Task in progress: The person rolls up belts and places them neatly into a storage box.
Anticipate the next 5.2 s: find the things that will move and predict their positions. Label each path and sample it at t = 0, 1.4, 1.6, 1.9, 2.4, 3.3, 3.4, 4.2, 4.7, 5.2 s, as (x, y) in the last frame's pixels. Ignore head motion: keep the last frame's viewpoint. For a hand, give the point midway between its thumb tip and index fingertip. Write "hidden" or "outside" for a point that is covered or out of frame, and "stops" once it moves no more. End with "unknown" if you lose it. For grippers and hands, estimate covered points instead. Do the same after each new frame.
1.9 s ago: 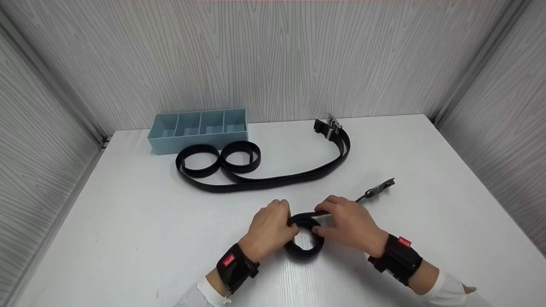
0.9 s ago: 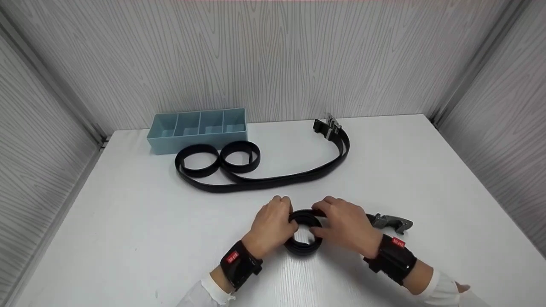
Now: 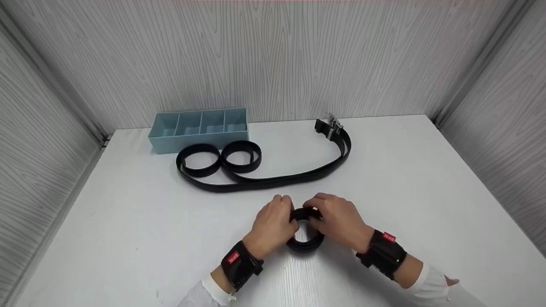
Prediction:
black belt with dark buckle: (305, 230) (305, 235) (305, 236) (307, 235) (309, 236) (306, 212) (306, 206) (296, 200) (288, 195) (238, 140)
left hand: (288, 214) (287, 215) (288, 217) (287, 217) (289, 222) (293, 198) (292, 195) (289, 187) (282, 182) (231, 128)
right hand: (305, 210) (311, 219) (310, 218) (315, 222) (316, 220) (311, 192) (311, 188) (298, 182) (290, 178) (312, 172)

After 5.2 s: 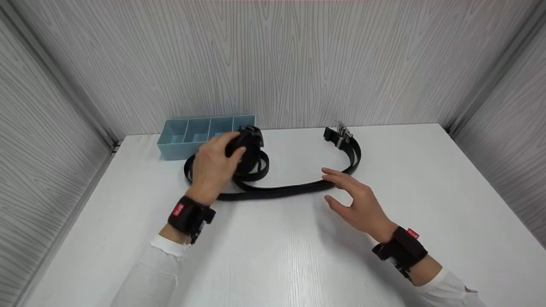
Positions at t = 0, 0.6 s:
black belt with dark buckle: (247, 149) (196, 114)
left hand: (239, 137) (188, 99)
right hand: (321, 183) (330, 192)

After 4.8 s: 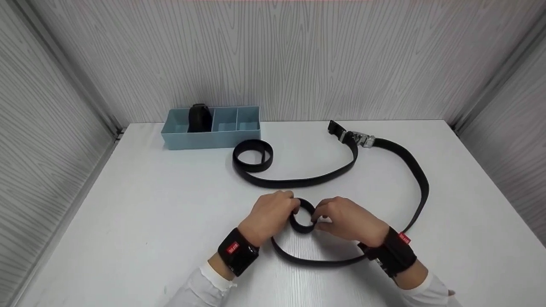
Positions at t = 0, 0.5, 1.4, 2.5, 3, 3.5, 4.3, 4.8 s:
black belt with silver buckle: (333, 263) (335, 263) (335, 271) (338, 277) (338, 273) (339, 271) stops
right hand: (311, 221) (311, 214) (301, 210) (304, 212) (309, 212) (307, 213) (307, 213) (311, 211)

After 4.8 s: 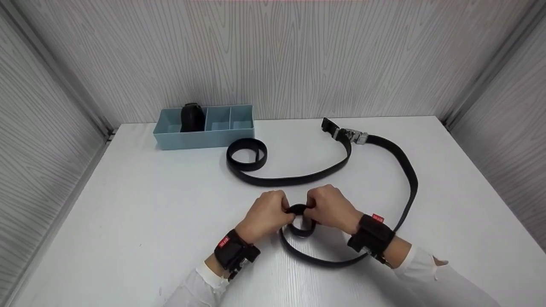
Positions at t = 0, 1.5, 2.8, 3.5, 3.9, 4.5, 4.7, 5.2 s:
black belt with silver buckle: (333, 264) (333, 263) (324, 267) (319, 268) (315, 265) (315, 261) (315, 259) (314, 257)

